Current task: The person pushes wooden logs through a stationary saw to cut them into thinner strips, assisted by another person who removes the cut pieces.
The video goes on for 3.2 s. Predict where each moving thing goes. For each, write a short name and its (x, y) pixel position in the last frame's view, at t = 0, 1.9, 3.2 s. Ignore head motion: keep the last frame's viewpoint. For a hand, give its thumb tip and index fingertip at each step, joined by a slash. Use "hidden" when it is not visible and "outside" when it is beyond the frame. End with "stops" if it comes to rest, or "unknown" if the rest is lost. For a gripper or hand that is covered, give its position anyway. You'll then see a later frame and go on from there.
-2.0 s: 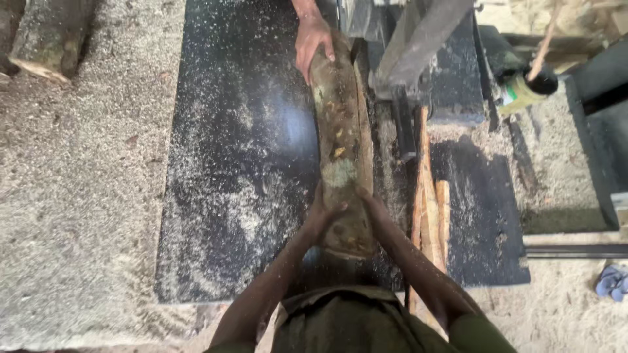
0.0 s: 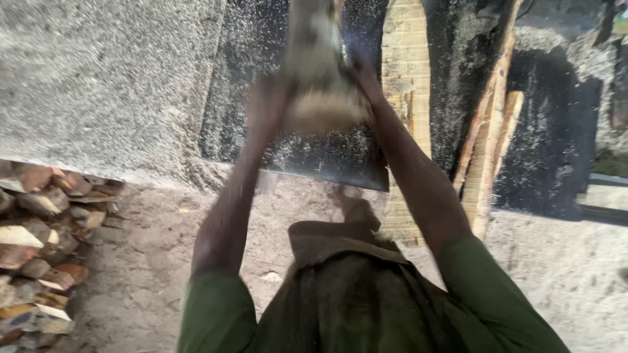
curved smooth-barked log: (319, 64) (307, 100) (256, 44)
wide pale wood slab: (405, 108) (492, 151) (553, 91)
left hand: (297, 80)/(289, 80) (300, 133)/(307, 133) (411, 62)/(385, 6)
right hand: (336, 64)/(353, 36) (461, 176)/(516, 148) (417, 22)/outside

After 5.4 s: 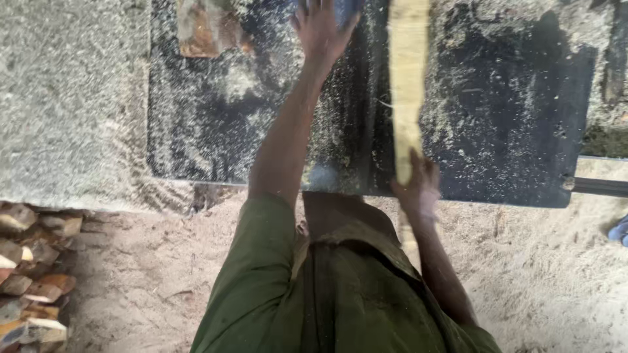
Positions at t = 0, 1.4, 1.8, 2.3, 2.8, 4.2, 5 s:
thick greenish log: hidden hidden hidden hidden outside (416, 82) (398, 151)
wavy yellowish wood strip: (408, 98) (534, 112) stops
right hand: (397, 177)/(414, 149) (398, 143)/(417, 137) (400, 146)/(419, 139) (398, 152)/(420, 144) (413, 16)/outside (386, 157)/(450, 114) (436, 161)/(463, 126)

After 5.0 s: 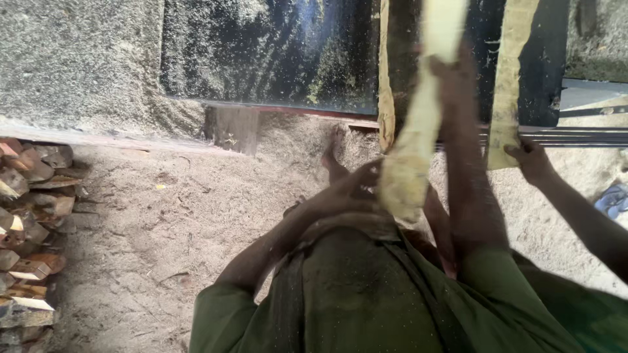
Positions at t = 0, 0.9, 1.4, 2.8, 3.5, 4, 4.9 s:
curved smooth-barked log: hidden hidden hidden outside (349, 76) hidden hidden
thick greenish log: (396, 64) (440, 45) (485, 135) hidden hidden hidden hidden
pale wood strip with flared end: (424, 108) (541, 49) stops
thin bark-edged strip: hidden hidden hidden hidden (372, 86) (416, 41) (549, 72)
left hand: (378, 203)/(374, 152) (454, 89)/(427, 72) (384, 88)/(368, 58) (365, 11)/outside (354, 130)/(349, 121) outside (305, 103)/(287, 88)
right hand: (432, 64)/(455, 32) (431, 99)/(458, 65) (382, 86)/(403, 52) (365, 9)/outside (377, 106)/(383, 89) (413, 75)/(416, 50) outside

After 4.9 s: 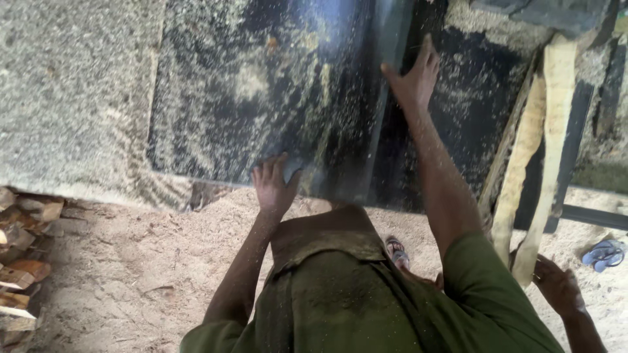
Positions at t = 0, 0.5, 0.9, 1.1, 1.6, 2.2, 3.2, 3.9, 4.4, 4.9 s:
curved smooth-barked log: hidden outside outside (420, 22) (385, 147) (402, 181) (427, 182) (464, 167) (481, 236) (481, 236)
slab with mottled green bark: hidden hidden hidden hidden (397, 140) (429, 144) (509, 152) stops
left hand: (301, 168)/(285, 152) (294, 178)/(279, 164) (298, 175)/(281, 161) (301, 171)/(288, 152) (351, 204)/(338, 186) (425, 207)/(423, 196) (249, 274)/(239, 289) (244, 253)/(237, 255) (254, 218)/(243, 208) (380, 51)/(347, 21)
right hand: (375, 57)/(433, 20) outside (392, 14)/outside (391, 52)/(445, 23) (511, 227)/(530, 204) (380, 230)/(367, 215) (408, 208)/(421, 192) (435, 219)/(444, 200) (342, 213)/(352, 189) (426, 21)/(449, 8)

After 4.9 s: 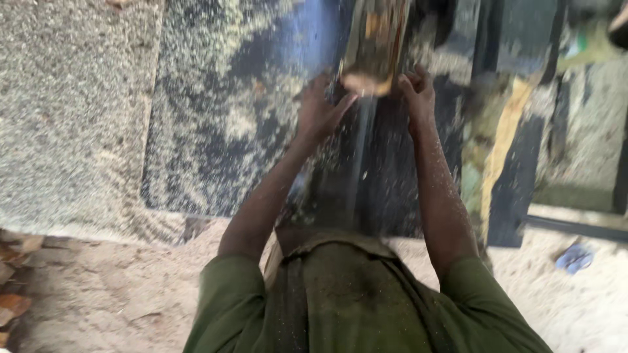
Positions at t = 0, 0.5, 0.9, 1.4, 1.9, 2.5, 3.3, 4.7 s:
rough dark-barked log: (375, 47) (379, 58) (374, 82) (362, 131) (330, 181) (308, 97) hidden (365, 44)
broad bark slab with orange knot: hidden hidden hidden hidden (397, 181) (400, 164) (509, 179) (509, 179)
left hand: (358, 94)/(327, 67) (381, 76)/(347, 63) (374, 125)/(341, 107) (355, 196)/(327, 168) (320, 246)/(330, 233) (307, 108)/(281, 79) (265, 277)/(245, 269) (354, 90)/(330, 66)
right hand: (397, 68)/(417, 55) (384, 47)/(392, 57) (378, 101)/(386, 97) (361, 176)/(378, 166) (346, 236)/(381, 197) (353, 98)/(395, 66) (373, 232)/(394, 208) (380, 95)/(395, 81)

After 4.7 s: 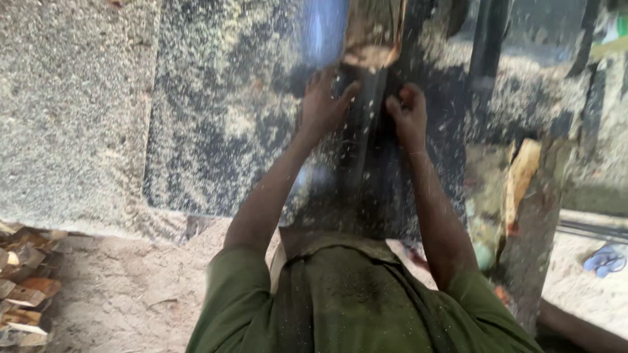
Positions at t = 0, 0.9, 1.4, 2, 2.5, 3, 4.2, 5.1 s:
rough dark-barked log: (373, 34) (374, 44) (365, 96) (352, 156) (346, 175) hidden hidden (406, 51)
thin rough bark slab: hidden hidden hidden hidden (364, 207) (372, 173) (511, 174) (513, 155)
left hand: (361, 85)/(336, 59) (366, 49)/(348, 24) (354, 124)/(339, 96) (347, 236)/(334, 205) (371, 280)/(360, 248) unknown
right hand: (387, 90)/(405, 74) (359, 32)/(385, 21) (349, 117)/(371, 98) (342, 224)/(367, 196) (391, 243)/(388, 225) (410, 225)/(409, 214) (476, 215)/(541, 212) (373, 59)/(441, 16)

